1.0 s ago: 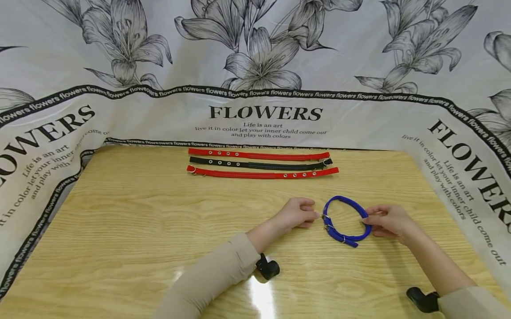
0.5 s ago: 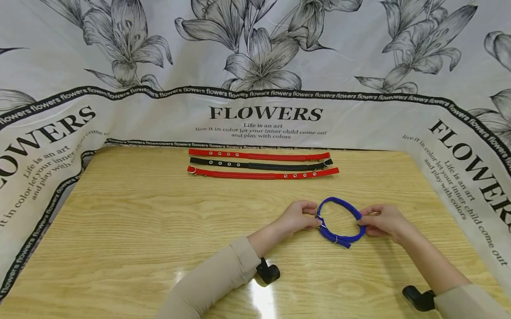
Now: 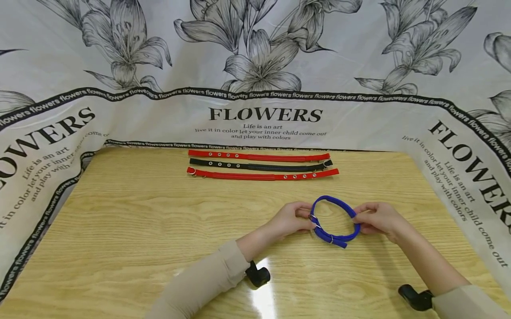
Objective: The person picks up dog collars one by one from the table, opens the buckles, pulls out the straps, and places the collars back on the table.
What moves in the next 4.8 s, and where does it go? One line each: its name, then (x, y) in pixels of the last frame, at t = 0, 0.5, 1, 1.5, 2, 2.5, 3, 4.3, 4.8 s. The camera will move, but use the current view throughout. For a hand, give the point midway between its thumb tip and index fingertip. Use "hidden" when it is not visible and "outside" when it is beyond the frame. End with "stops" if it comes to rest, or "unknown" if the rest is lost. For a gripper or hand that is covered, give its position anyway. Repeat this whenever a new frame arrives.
blue dog collar: (335, 222) (324, 215) (313, 214) (304, 222) (300, 222) (297, 222) (294, 220) (281, 229) (278, 230)
left hand: (322, 216) (312, 209) (310, 231) (306, 236) (301, 228) (295, 222) (291, 217) (274, 210) (269, 203)
right hand: (357, 217) (347, 208) (334, 205) (324, 213) (318, 209) (297, 224) (295, 221) (290, 214) (289, 211)

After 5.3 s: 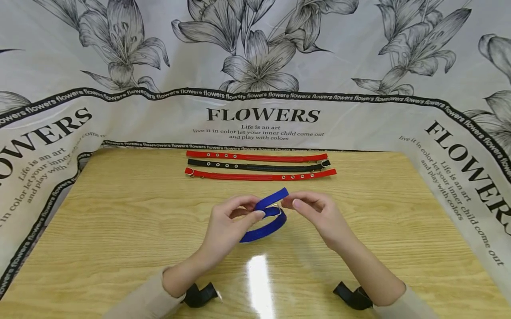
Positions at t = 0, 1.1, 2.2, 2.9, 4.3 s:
left hand: (272, 208) (272, 214) (266, 217) (270, 216) (260, 216)
right hand: (293, 202) (297, 202) (310, 201) (303, 205) (288, 210)

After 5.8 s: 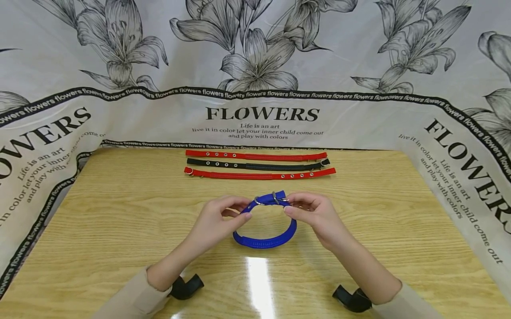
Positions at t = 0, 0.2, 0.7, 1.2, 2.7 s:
blue dog collar: (265, 222) (264, 223) (264, 222) (266, 218) (258, 196)
left hand: (260, 210) (264, 209) (260, 206) (252, 203) (188, 172)
right hand: (290, 205) (288, 209) (291, 206) (299, 200) (342, 177)

